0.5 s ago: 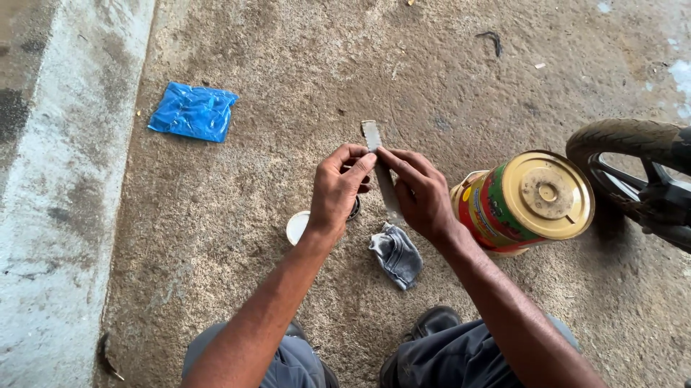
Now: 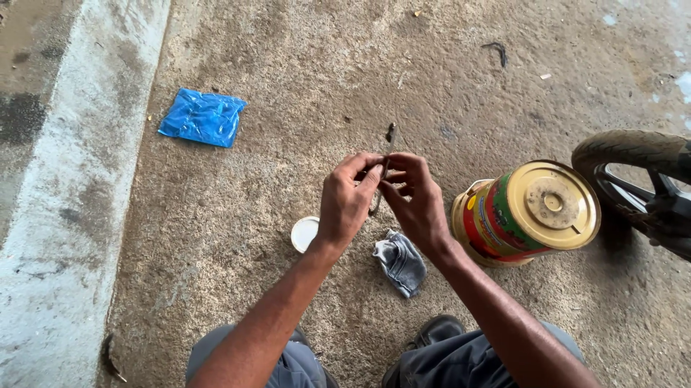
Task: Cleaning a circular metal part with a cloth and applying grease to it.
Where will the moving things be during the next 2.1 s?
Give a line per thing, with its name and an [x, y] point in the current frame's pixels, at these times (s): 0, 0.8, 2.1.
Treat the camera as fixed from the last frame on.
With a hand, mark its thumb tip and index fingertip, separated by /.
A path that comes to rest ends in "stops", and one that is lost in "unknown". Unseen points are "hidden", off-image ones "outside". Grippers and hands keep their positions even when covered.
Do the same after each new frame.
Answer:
thin dark metal ring: [381, 181] [374, 156] hidden
flat metal blade with greasy tip: [384, 167] [419, 157] [343, 166]
left hand: [376, 166]/[381, 165] [340, 150]/[344, 141] [329, 145]/[331, 144]
right hand: [381, 183]/[393, 159] [429, 160]/[422, 134] [356, 168]/[340, 151]

